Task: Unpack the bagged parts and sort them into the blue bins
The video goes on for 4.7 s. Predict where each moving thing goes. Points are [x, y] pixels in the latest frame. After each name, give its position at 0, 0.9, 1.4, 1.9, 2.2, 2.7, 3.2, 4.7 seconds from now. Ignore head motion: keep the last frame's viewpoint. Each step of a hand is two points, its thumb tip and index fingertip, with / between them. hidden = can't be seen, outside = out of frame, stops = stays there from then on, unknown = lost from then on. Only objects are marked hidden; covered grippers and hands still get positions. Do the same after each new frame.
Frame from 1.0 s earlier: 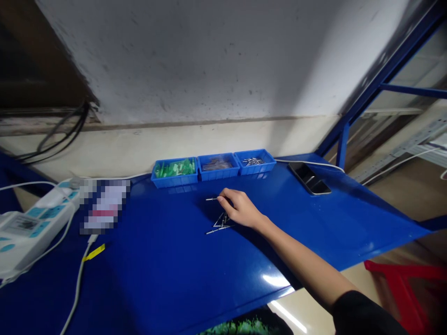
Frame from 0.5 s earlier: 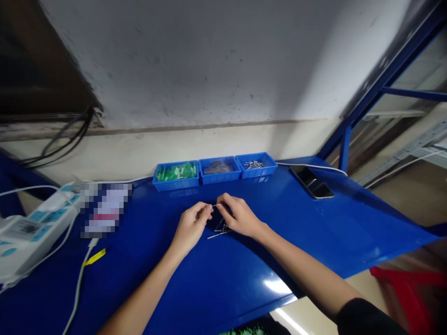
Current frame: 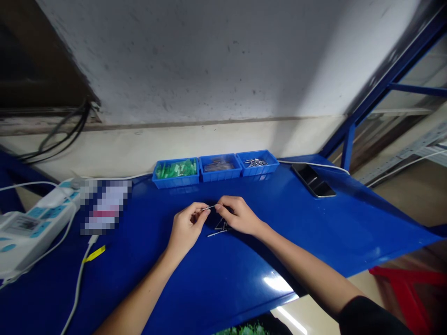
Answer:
left hand: [207, 211]/[207, 210] [189, 204]/[193, 198] [197, 208]/[193, 198] [207, 216]/[196, 198] [208, 219]/[203, 205] [208, 218]/[208, 208] [206, 215]/[194, 202] [209, 219]/[199, 204]
right hand: [216, 206]/[222, 216] [217, 206]/[216, 209] [218, 208]/[215, 210] [213, 214]/[209, 214] [212, 216]/[207, 217] [215, 215]/[210, 217] [209, 214]/[206, 217] [213, 218]/[204, 218]

